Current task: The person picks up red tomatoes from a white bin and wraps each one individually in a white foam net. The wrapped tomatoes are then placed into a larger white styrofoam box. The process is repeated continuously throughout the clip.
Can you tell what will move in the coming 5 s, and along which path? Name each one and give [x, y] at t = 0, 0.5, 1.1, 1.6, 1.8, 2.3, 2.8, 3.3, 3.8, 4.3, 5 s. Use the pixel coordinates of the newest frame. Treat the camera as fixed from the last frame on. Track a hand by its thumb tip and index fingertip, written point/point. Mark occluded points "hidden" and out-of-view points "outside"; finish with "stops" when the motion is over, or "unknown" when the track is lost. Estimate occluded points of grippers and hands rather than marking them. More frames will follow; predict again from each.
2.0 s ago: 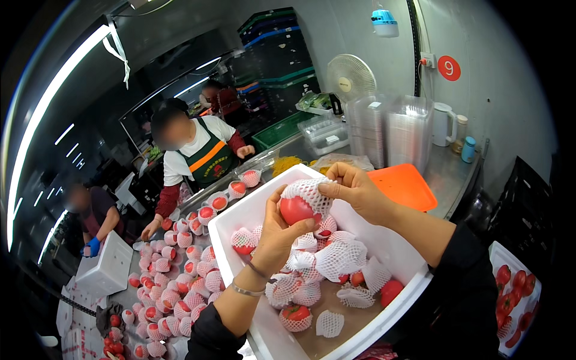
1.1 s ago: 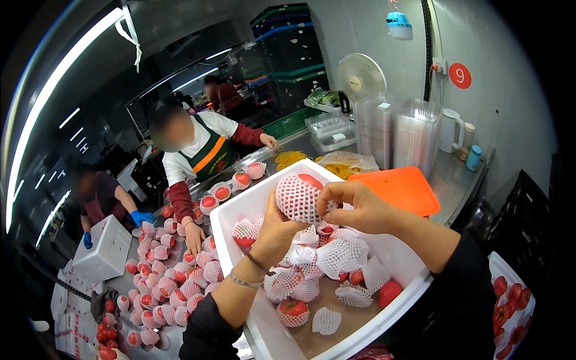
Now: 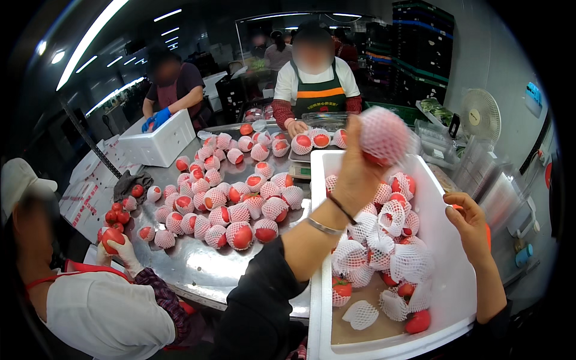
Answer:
red tomato: hidden hidden [415, 251] [415, 251] [414, 244] [428, 216] [426, 198] [435, 204] [439, 204] [434, 202] [419, 205]
white foam net: hidden hidden [419, 251] [419, 251] [418, 241] [426, 215] [428, 190] [435, 194] [414, 216] [422, 224] [400, 240]
left hand: [350, 118]/[380, 123] [264, 170]/[266, 174] [379, 341]/[367, 335] [376, 273]/[394, 253] [422, 247]/[423, 227] [414, 230]/[433, 186] [419, 185]/[424, 190] [428, 195]/[424, 195] [417, 192]/[415, 188] [430, 201]/[428, 190] [409, 172]/[427, 203]
right hand: [447, 211]/[446, 203] [433, 226]/[430, 222] [433, 218]/[434, 213] [429, 228]/[428, 224] [436, 210]/[431, 207] [439, 205]/[425, 200] [427, 217]/[444, 184] [426, 227]/[446, 184] [451, 203]/[441, 185] [458, 193]/[431, 197] [423, 226]/[439, 182]

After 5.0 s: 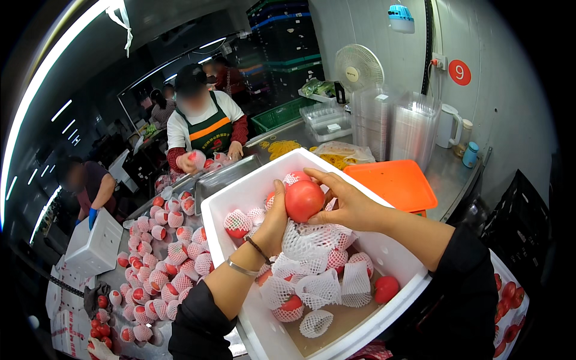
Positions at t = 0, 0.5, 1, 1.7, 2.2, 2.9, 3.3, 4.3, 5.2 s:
red tomato: [304, 201] [312, 203] [299, 195] [308, 201] [303, 195] [314, 196] [329, 180] [175, 229] hidden
white foam net: [308, 239] [306, 247] [309, 221] [322, 187] [311, 194] [321, 197] [327, 197] [175, 225] hidden
left hand: [277, 178]/[316, 191] [285, 178]/[322, 197] [275, 174]/[312, 182] [320, 205]/[299, 174] [316, 211]/[297, 177] [310, 201]/[308, 179] [296, 187]/[307, 190] [160, 223]/[167, 219] [323, 256]/[329, 227]
right hand: [313, 219]/[308, 170] [319, 187]/[316, 205] [316, 193]/[313, 176] [334, 166]/[324, 170] [322, 194]/[311, 169] [316, 188]/[312, 182] [343, 150]/[321, 165] [353, 141]/[339, 148] [329, 215]/[339, 209]

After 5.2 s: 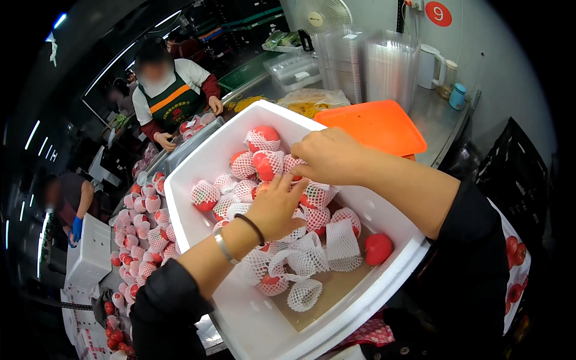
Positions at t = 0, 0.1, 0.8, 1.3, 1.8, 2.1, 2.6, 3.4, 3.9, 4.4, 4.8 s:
red tomato: [315, 194] [315, 194] [290, 185] [265, 176] [279, 175] [273, 173] [277, 153] [266, 165] [264, 174] [269, 169] [247, 172]
white foam net: [319, 194] [319, 194] [282, 177] [246, 161] [253, 167] [246, 176] [256, 187] [240, 147] [232, 157] [241, 158] [272, 150]
left hand: [301, 218]/[303, 184] [314, 220]/[316, 187] [331, 195]/[330, 186] [238, 158]/[273, 166] [251, 162]/[264, 166] [227, 161]/[247, 161] [240, 164]/[257, 163] [230, 158]/[250, 147] [213, 160]/[233, 149] [248, 159]/[258, 152] [225, 167]/[257, 157]
right hand: [298, 172]/[310, 162] [295, 172]/[306, 163] [285, 171]/[284, 152] [264, 197]/[262, 145] [280, 205]/[278, 144] [278, 193]/[265, 150] [281, 131]/[266, 147] [274, 197]/[268, 139] [278, 203]/[262, 143] [276, 191]/[267, 142] [270, 129]/[270, 123]

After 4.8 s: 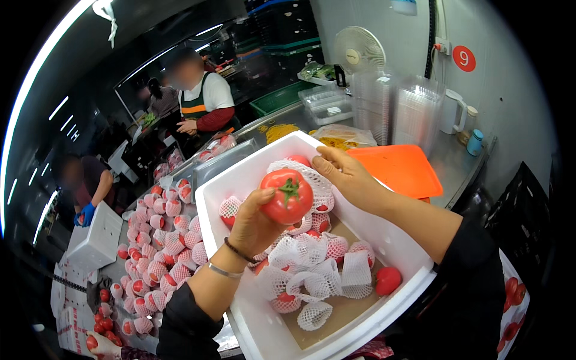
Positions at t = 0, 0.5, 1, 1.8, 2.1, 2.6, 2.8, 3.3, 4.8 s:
red tomato: [286, 196] [292, 212] [280, 193] [287, 190] [284, 190] [291, 189] [295, 204] [283, 193] hidden
white foam net: [311, 180] [305, 188] [300, 188] [289, 189] [279, 194] [287, 193] [291, 204] [278, 201] hidden
left hand: [269, 188]/[295, 184] [291, 209]/[297, 178] [268, 189]/[278, 169] [267, 175]/[277, 169] [266, 176]/[279, 172] [263, 171]/[293, 172] [268, 172]/[302, 180] [243, 165]/[285, 165] [328, 202]/[330, 197]
right hand: [312, 161]/[309, 155] [311, 182]/[307, 179] [310, 190]/[313, 190] [308, 220]/[301, 214] [312, 249]/[301, 240] [323, 247]/[316, 233] [327, 249]/[317, 234] [321, 212]/[320, 206] [302, 221]/[309, 216]

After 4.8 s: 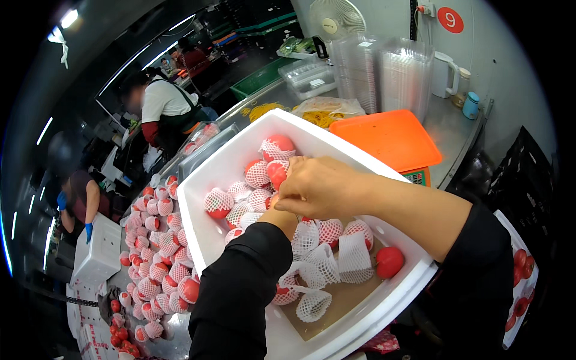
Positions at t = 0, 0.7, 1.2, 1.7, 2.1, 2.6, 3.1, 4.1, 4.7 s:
red tomato: hidden [280, 170] [286, 161] [267, 166] [299, 163] [309, 154] [289, 168] [278, 168] [277, 190]
white foam net: hidden [282, 169] [285, 159] [270, 181] [272, 155] [268, 160] [263, 158] [260, 174] [259, 169]
left hand: [320, 179]/[322, 173] [271, 153]/[285, 154] [258, 153]/[303, 159] [255, 152]/[271, 146] [280, 178]/[265, 141] [267, 178]/[255, 143] [267, 167]/[266, 147] [240, 154]/[271, 146] [237, 158]/[267, 157]
right hand: [284, 208]/[294, 200] [282, 195]/[283, 142] [291, 189]/[286, 130] [288, 183]/[281, 159] [297, 143]/[296, 150] [321, 118]/[298, 150] [294, 197]/[282, 130] [299, 196]/[273, 143] [296, 216]/[272, 162]

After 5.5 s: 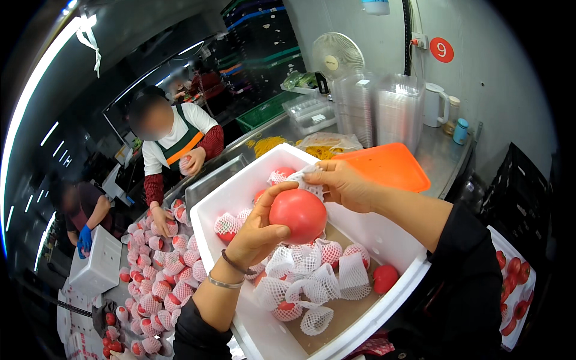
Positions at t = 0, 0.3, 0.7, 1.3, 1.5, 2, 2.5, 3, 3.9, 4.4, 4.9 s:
red tomato: [298, 216] [304, 216] [303, 212] [287, 199] [282, 192] [282, 191] [294, 190] [287, 189] [168, 222] hidden hidden
white foam net: [309, 179] [302, 182] [309, 185] [292, 182] [282, 174] [286, 183] [292, 178] [282, 179] [167, 217] hidden hidden
left hand: [288, 229]/[289, 182] [304, 230]/[284, 178] [310, 234]/[282, 172] [299, 210]/[273, 174] [287, 199]/[263, 175] [283, 197]/[268, 172] [269, 189]/[271, 186] [290, 187]/[282, 186] [168, 221]/[163, 220] [215, 211]/[209, 196] [233, 232]/[235, 220]
right hand: [305, 172]/[300, 179] [303, 173]/[301, 174] [313, 162]/[306, 159] [309, 202]/[296, 186] [314, 193]/[303, 179] [299, 206]/[293, 179] [293, 196]/[298, 174] [309, 190]/[302, 170] [303, 211]/[297, 203] [299, 213]/[300, 208] [305, 216]/[307, 215]

